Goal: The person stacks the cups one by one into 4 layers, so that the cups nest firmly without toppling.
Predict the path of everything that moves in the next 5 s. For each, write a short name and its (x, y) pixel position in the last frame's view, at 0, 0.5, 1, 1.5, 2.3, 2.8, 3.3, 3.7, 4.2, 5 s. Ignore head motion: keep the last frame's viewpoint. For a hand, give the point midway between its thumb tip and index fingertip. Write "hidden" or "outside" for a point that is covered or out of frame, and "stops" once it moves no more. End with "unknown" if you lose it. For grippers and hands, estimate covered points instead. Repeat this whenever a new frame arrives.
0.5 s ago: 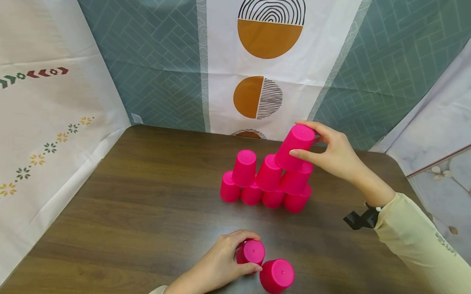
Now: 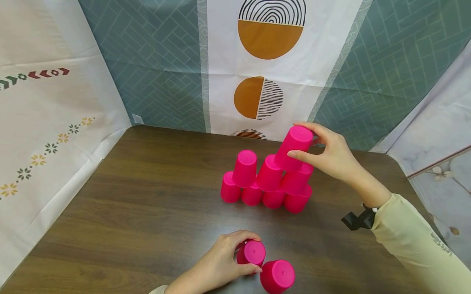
pink plastic cup: (251, 255) (251, 255) (251, 255) (251, 255) (251, 256) (245, 255) (229, 229) (214, 212) (224, 185) (253, 147)
left hand: (260, 257) (259, 257) (258, 256) (259, 257) (258, 256) (251, 255) (232, 227) (213, 208) (215, 177) (250, 137)
right hand: (291, 139) (291, 137) (292, 135) (294, 137) (309, 191) (294, 225) (277, 271) (274, 278) stops

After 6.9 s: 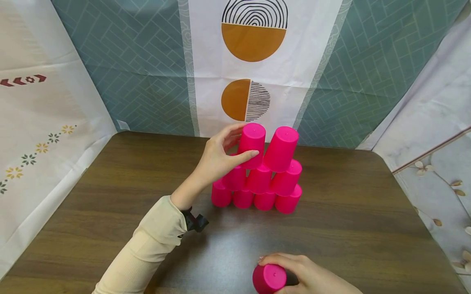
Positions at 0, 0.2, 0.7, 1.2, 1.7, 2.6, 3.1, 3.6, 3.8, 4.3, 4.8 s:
pink plastic cup: (269, 278) (269, 278) (269, 278) (273, 274) (314, 212) (306, 106) (277, 107) (272, 111) stops
left hand: (250, 139) (250, 139) (246, 144) (236, 158) (234, 162) (234, 166) stops
right hand: (264, 281) (264, 281) (265, 282) (270, 275) (314, 214) (311, 87) (273, 87) (267, 93) (266, 93) (267, 95) (274, 99)

